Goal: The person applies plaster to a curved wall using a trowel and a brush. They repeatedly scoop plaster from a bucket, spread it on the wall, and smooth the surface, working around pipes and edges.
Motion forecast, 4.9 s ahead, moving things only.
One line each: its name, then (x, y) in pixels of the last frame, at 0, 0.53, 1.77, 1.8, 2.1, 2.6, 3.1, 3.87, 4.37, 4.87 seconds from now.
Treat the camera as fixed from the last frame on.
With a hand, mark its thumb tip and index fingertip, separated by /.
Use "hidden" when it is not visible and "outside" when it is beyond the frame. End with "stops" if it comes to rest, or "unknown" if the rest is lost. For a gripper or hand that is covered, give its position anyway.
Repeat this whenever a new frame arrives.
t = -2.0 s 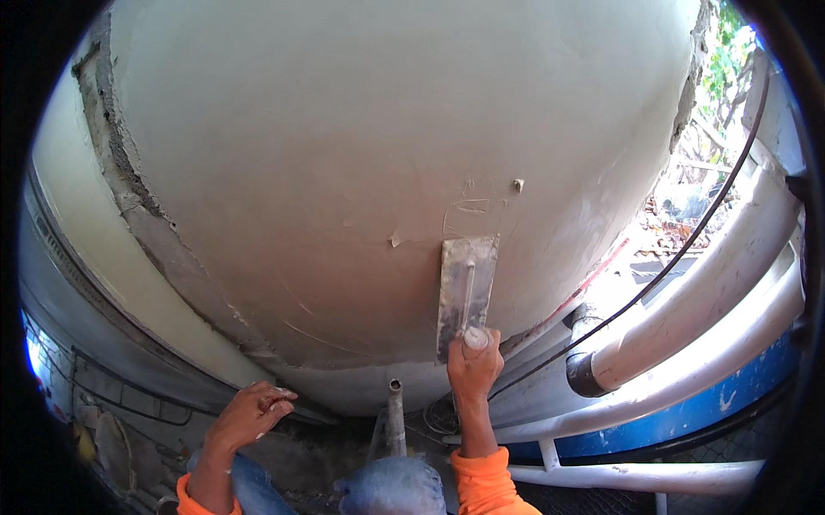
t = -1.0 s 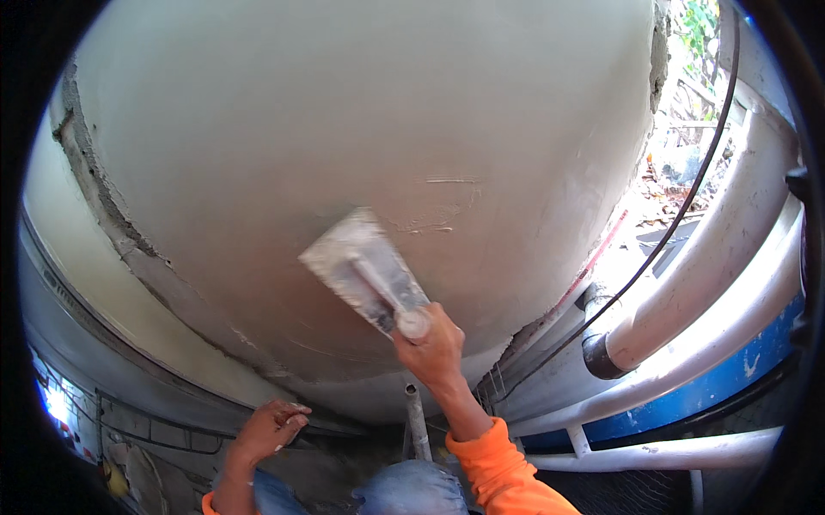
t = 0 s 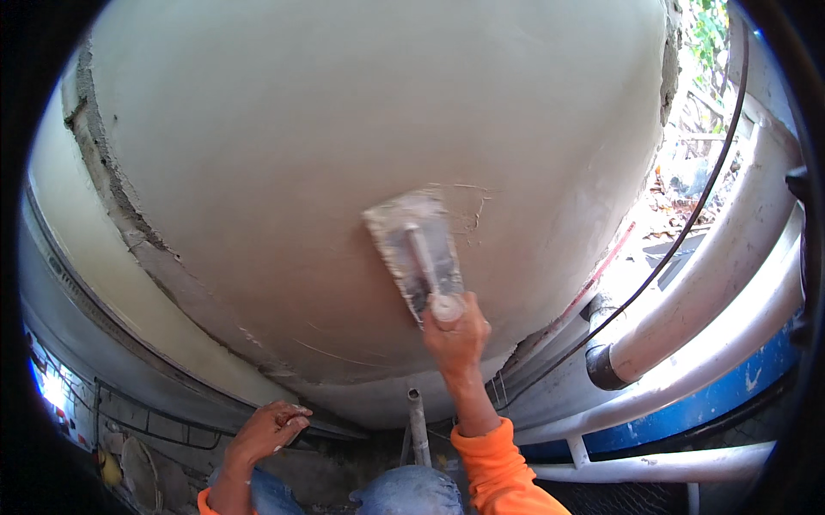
steel finishing trowel with red handle: (416, 255) (385, 379) (163, 459) (162, 460) (165, 469) (219, 472) (215, 441) (187, 465) (177, 447) (166, 446)
left hand: (305, 421)/(307, 415) (274, 411)/(275, 403) outside outside (170, 505)/(167, 508) stops
right hand: (431, 303)/(446, 300) (396, 409)/(411, 399) (172, 468)/(165, 448) (168, 466)/(161, 446) (169, 469)/(161, 451) (224, 465)/(218, 449) (221, 437)/(218, 441) (199, 466)/(197, 452) (188, 458)/(192, 441) (184, 459)/(182, 444)

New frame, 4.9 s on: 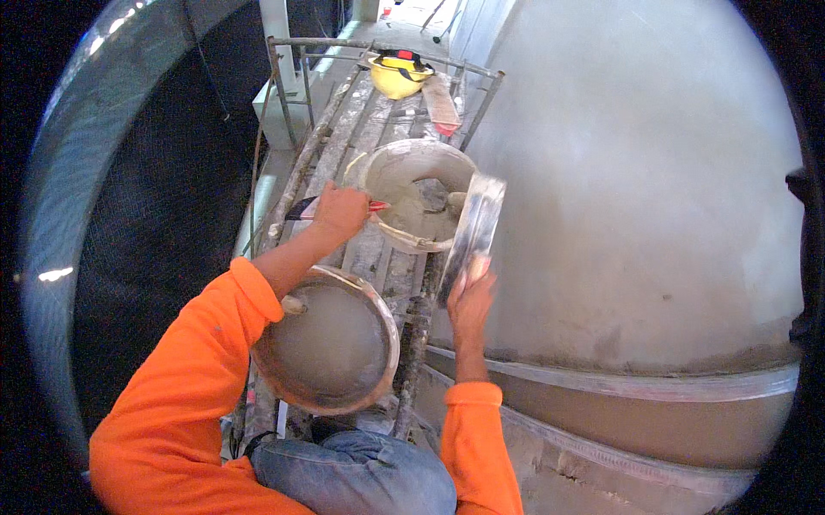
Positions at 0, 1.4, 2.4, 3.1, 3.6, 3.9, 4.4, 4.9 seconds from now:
steel finishing trowel with red handle: (473, 238) outside hidden hidden hidden hidden outside outside
red paintbrush with black bristles: (331, 207) hidden hidden hidden (689, 494) (634, 467) (421, 287) (353, 349)
left hand: (366, 215)/(360, 212) (568, 410)/(560, 382) unknown
right hand: (462, 275)/(482, 272) outside unknown

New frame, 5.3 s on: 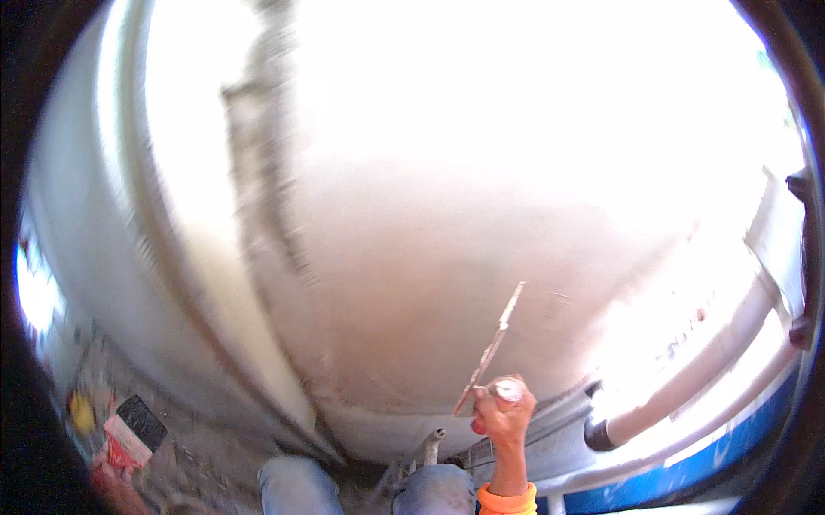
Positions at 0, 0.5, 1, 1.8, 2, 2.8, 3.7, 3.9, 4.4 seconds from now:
steel finishing trowel with red handle: (492, 348) (654, 291) (656, 200) (653, 256) (643, 244) (653, 223) (637, 273) (633, 268) (542, 126)
red paintbrush with black bristles: (126, 442) (699, 133) (615, 43) (700, 178) (692, 167) (376, 427) (609, 189) (675, 183) (269, 163)
left hand: (103, 430)/(104, 420) (703, 125)/(696, 118) (618, 35)/(605, 20) (701, 168)/(695, 162) (700, 166)/(699, 159) (376, 436)/(377, 429) (597, 208)/(607, 191) (679, 178)/(680, 171) (248, 202)/(244, 175)
right hand: (479, 392)/(490, 394) (644, 319)/(645, 324) (665, 212)/(664, 220) (651, 267)/(652, 275) (645, 256)/(647, 264) (651, 234)/(655, 242) (634, 286)/(638, 292) (636, 271)/(637, 277) (552, 166)/(567, 173)

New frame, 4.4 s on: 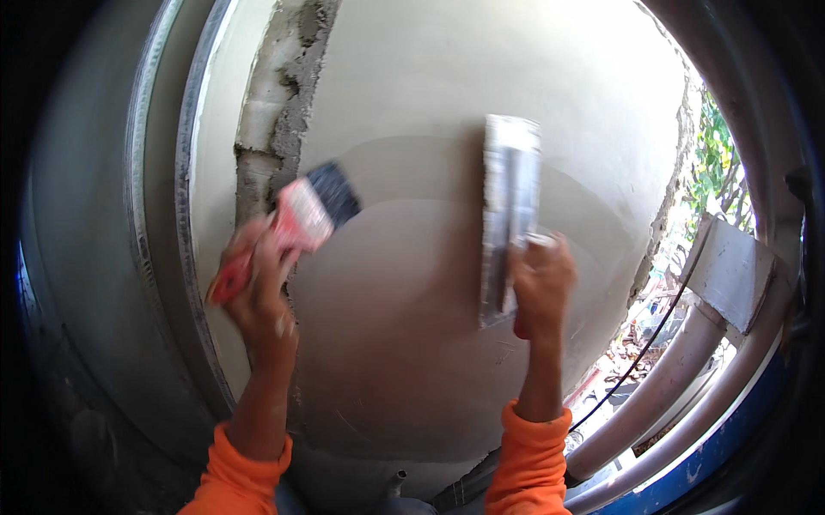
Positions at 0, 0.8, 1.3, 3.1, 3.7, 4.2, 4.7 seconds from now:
steel finishing trowel with red handle: (509, 216) (580, 346) (533, 275) (555, 379) (427, 277) (554, 357) (418, 295)
red paintbrush with black bristles: (289, 229) (560, 298) (302, 271) (574, 322) (266, 362) (265, 427) (259, 426)
left hand: (269, 259)/(265, 234) (549, 312)/(561, 296) (288, 305)/(281, 279) (561, 329)/(573, 320) (245, 388)/(237, 368) (248, 434)/(245, 423) (239, 433)/(235, 422)
right hand: (515, 250)/(527, 255) (577, 358)/(581, 365) (526, 304)/(536, 309) (547, 393)/(551, 400) (460, 331)/(468, 326) (545, 370)/(551, 374) (447, 345)/(454, 338)

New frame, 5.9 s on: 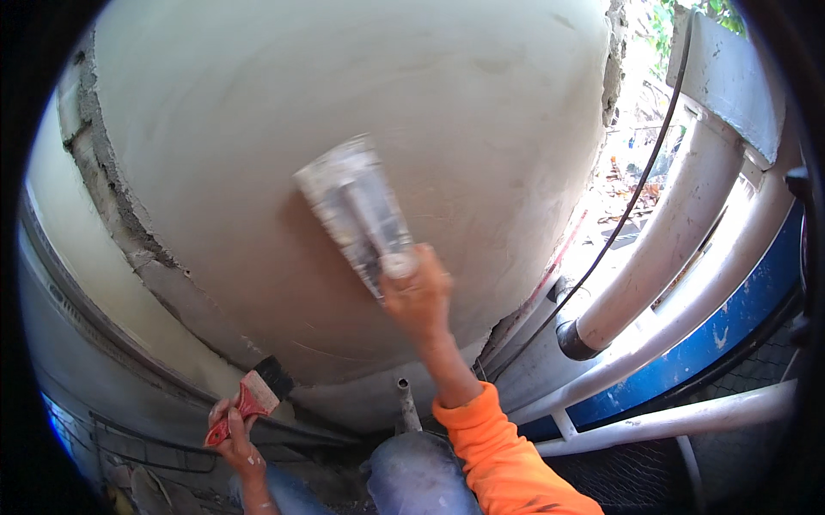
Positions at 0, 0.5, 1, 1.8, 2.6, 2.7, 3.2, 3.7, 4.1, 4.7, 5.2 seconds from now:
steel finishing trowel with red handle: (357, 216) (462, 254) (324, 255) (495, 241) (348, 388) (395, 365) (513, 323) (462, 297) (474, 347) (489, 326) (451, 350)
red paintbrush with black bristles: (251, 399) (256, 413) (270, 413) (280, 433) (281, 455) (290, 446) (293, 433) (272, 428) (281, 431) (248, 444) (264, 440)
left hand: (230, 414)/(226, 401) (235, 428)/(234, 416) (255, 428)/(254, 418) (278, 439)/(276, 430) (289, 460)/(287, 451) (293, 456)/(292, 445) (288, 440)/(287, 433) (264, 435)/(262, 428) (274, 438)/(272, 431) (241, 453)/(235, 445) (256, 447)/(255, 441)
right hand: (391, 273)/(404, 261) (457, 287)/(470, 289) (374, 300)/(380, 289) (490, 263)/(496, 272) (376, 392)/(375, 388) (421, 381)/(425, 374) (503, 336)/(508, 333) (457, 324)/(463, 321) (461, 361)/(469, 361) (482, 337)/(487, 335) (438, 361)/(444, 358)

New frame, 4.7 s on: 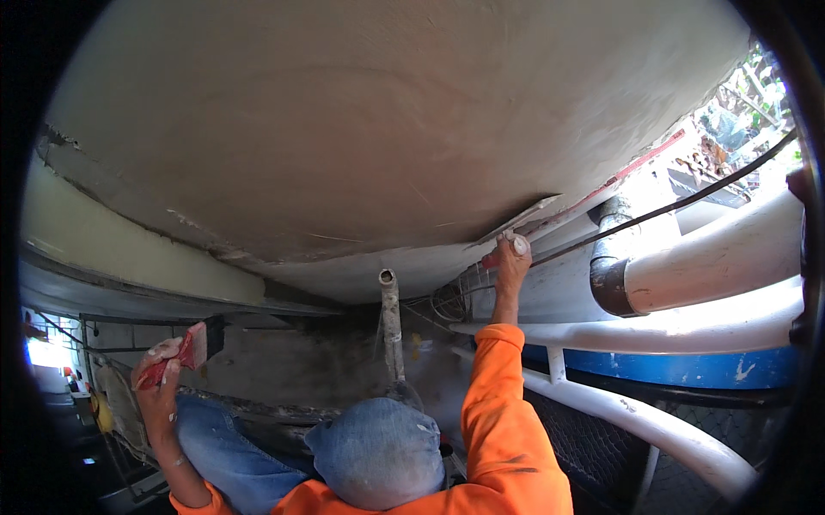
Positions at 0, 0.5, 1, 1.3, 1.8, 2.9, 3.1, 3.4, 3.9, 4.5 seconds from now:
steel finishing trowel with red handle: (512, 225) (458, 248) (473, 316) (495, 334) (491, 354) (443, 342) (428, 324) (435, 332) (444, 337) (467, 363)
red paintbrush with black bristles: (183, 351) (194, 351) (207, 338) (381, 310) (481, 263) (119, 404) (161, 463) (200, 475) (167, 367) (464, 256)
left hand: (174, 363)/(168, 354) (185, 361)/(183, 352) (208, 348)/(208, 335) (370, 335)/(395, 329) (481, 282)/(488, 273) (115, 411)/(115, 404) (155, 459)/(156, 460) (195, 475)/(195, 476) (137, 378)/(136, 368) (449, 271)/(461, 264)
right hand: (499, 237)/(506, 235) (437, 259)/(447, 256) (460, 334)/(468, 343) (480, 348)/(484, 358) (472, 372)/(478, 378) (447, 365)/(461, 368) (432, 350)/(447, 352) (440, 353)/(454, 355) (444, 367)/(456, 366) (460, 384)/(469, 384)

